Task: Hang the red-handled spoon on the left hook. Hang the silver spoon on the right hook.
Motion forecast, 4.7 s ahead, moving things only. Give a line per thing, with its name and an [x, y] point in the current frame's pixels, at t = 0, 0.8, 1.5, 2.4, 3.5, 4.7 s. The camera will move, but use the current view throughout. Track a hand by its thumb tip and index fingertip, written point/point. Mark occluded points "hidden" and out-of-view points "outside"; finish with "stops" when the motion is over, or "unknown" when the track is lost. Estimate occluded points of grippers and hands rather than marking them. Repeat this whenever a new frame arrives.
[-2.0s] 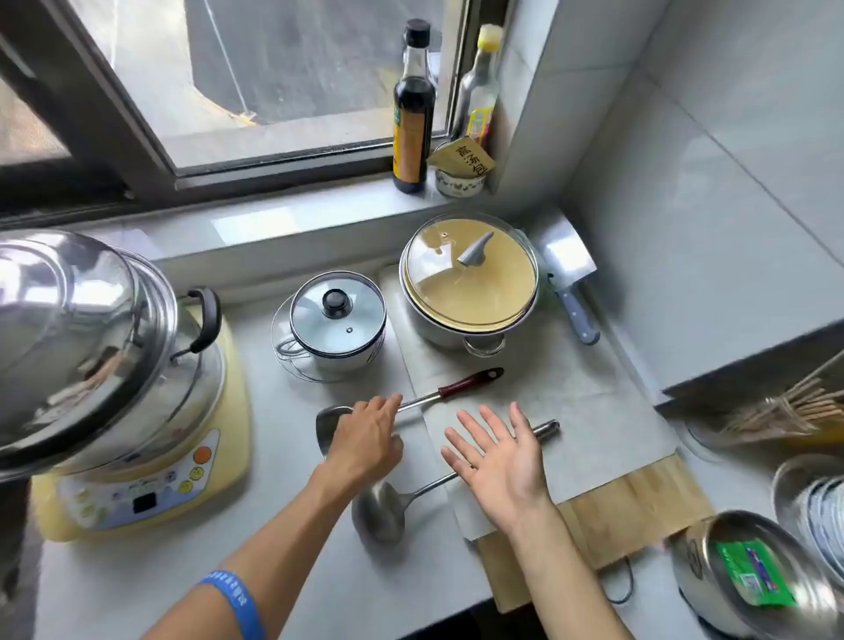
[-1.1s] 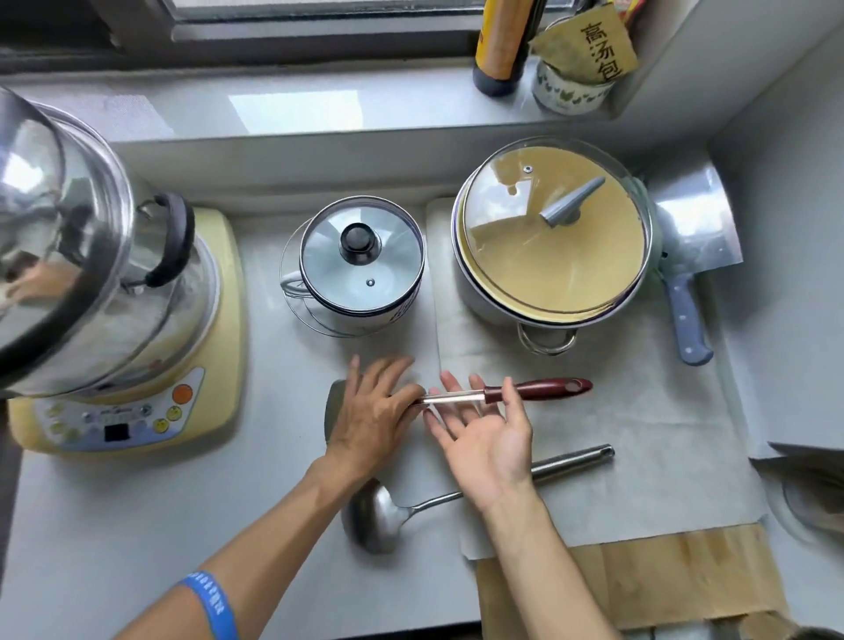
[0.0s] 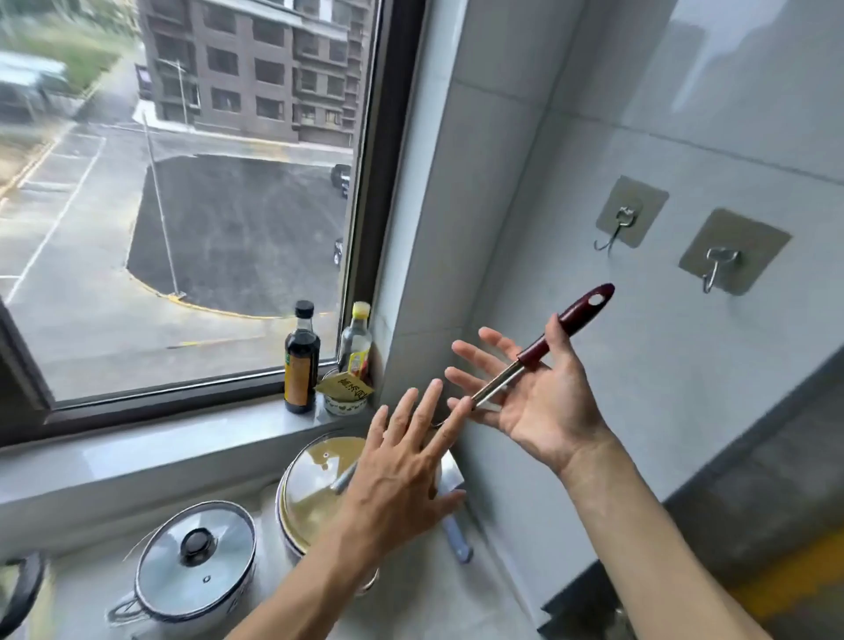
red-handled metal spatula spoon: [494, 385] [520, 338] [545, 345] [547, 332] stops
silver steel ladle spoon: hidden hidden hidden hidden outside [408, 596]
left hand: [466, 499]/[464, 396] [512, 431]/[496, 356] [548, 441]/[522, 363] [527, 473]/[506, 400] outside outside/[391, 581]
right hand: [543, 317]/[475, 336] [547, 270]/[502, 303] [575, 323]/[539, 331] [590, 370]/[553, 369] outside [442, 515]/[420, 510]

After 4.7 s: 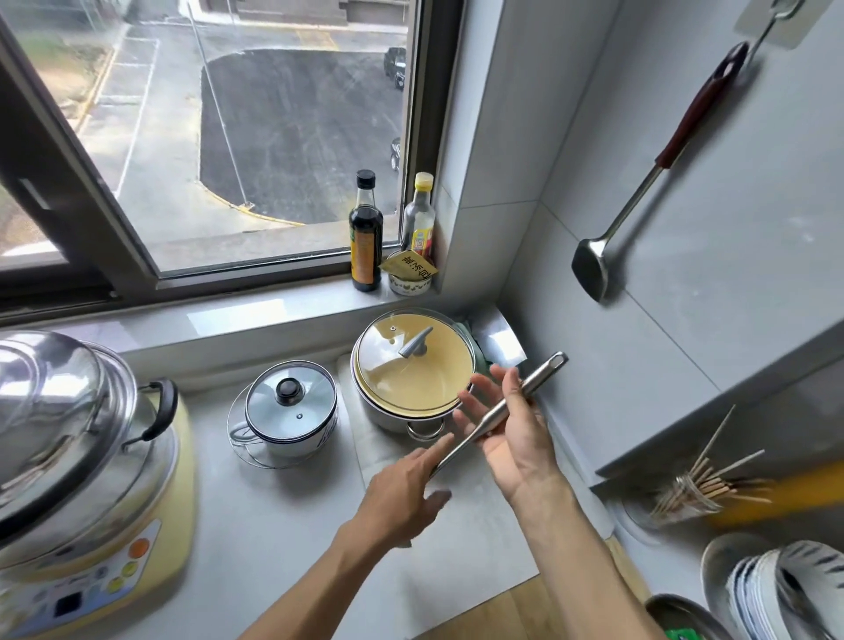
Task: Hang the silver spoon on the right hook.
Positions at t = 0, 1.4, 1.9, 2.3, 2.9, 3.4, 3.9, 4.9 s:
silver steel ladle spoon: [472, 437] [711, 257] [705, 260] [711, 250] [710, 258] [713, 261] [716, 263] [718, 250]
left hand: [448, 493]/[456, 426] [670, 384]/[660, 267] [675, 387]/[659, 273] [677, 382]/[651, 264] [673, 390]/[652, 278] [685, 378]/[649, 287] [689, 378]/[650, 287] [634, 270]/[613, 232]
right hand: [507, 368]/[485, 366] [786, 109]/[740, 141] [777, 107]/[729, 140] [777, 98]/[729, 134] [763, 127]/[722, 156] [747, 164]/[719, 182] [715, 248]/[720, 249] [650, 342]/[646, 274]

